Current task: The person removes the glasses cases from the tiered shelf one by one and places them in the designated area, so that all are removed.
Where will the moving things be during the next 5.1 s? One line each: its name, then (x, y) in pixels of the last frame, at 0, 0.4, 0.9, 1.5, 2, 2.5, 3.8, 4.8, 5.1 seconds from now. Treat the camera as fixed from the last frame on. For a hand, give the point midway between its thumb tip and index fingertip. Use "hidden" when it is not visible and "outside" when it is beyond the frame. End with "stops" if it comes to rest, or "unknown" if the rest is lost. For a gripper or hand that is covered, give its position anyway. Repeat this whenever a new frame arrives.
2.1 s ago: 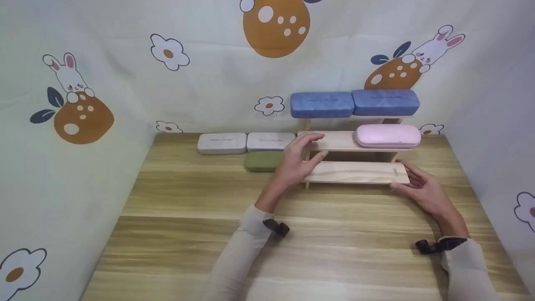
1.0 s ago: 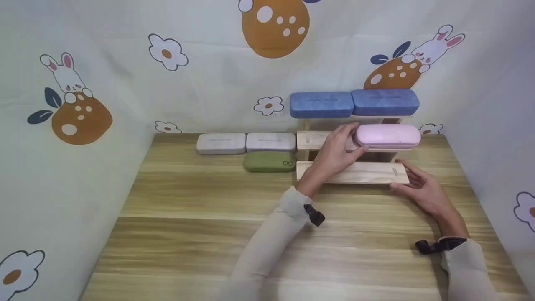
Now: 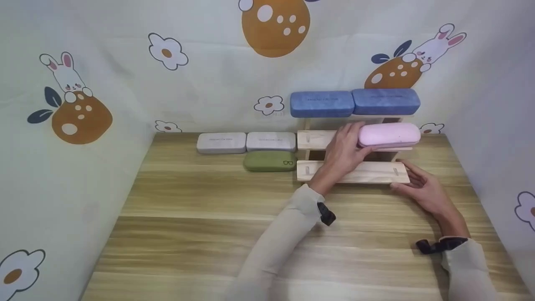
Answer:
pink glasses case: (389, 135) (388, 138) (385, 142) (373, 150) (354, 154) (335, 152) (282, 146) (261, 144) (251, 147)
left hand: (366, 138) (366, 139) (363, 143) (351, 151) (331, 154) (312, 153) (260, 150) (240, 149) (231, 152)

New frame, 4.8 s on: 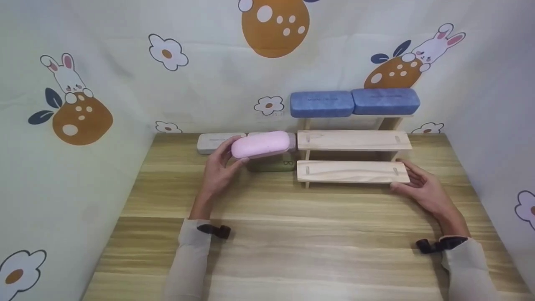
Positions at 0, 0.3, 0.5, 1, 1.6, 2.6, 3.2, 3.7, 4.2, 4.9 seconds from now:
pink glasses case: (261, 145) (251, 147) (246, 150) (234, 155) (222, 157) (217, 161) stops
left hand: (240, 150) (232, 152) (225, 154) (215, 157) (203, 159) (198, 163) (198, 162) (196, 157) (201, 149) (238, 139)

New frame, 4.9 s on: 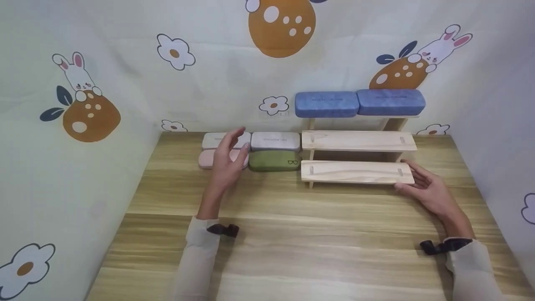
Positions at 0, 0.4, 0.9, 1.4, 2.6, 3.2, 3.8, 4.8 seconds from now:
blue glasses case: (327, 105) (327, 105) (327, 105) (327, 105) (325, 108) (323, 115) (317, 127) (293, 140)
left hand: (243, 138) (262, 129) (284, 119) (297, 107) (302, 112) (298, 118) (291, 127) (268, 142)

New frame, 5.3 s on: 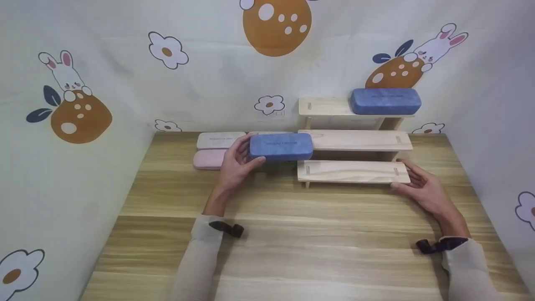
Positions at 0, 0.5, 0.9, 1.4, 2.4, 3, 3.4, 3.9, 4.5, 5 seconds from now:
blue glasses case: (281, 146) (276, 149) (269, 151) (267, 160) (269, 173) (270, 180) stops
left hand: (256, 148) (251, 151) (244, 154) (243, 161) (246, 172) (247, 184) stops

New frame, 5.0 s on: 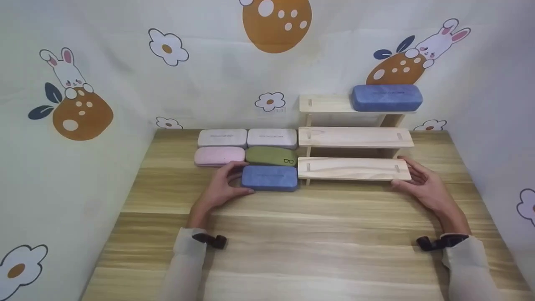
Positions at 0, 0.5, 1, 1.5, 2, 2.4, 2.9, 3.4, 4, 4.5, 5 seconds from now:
blue glasses case: (269, 177) (270, 178) (258, 175) stops
left hand: (247, 180) (247, 181) (248, 177) (263, 158) (290, 139) (305, 122) (322, 109) (337, 101) (351, 99) (359, 99) (362, 100)

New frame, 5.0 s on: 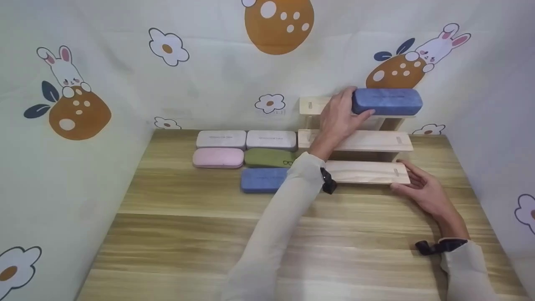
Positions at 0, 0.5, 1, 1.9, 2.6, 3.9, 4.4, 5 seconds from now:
blue glasses case: (387, 101) (384, 103) (379, 108) (365, 119) (340, 123) (290, 128) (271, 128) (255, 138)
left hand: (362, 103) (360, 108) (357, 112) (343, 123) (315, 128) (264, 135) (245, 136) (229, 145)

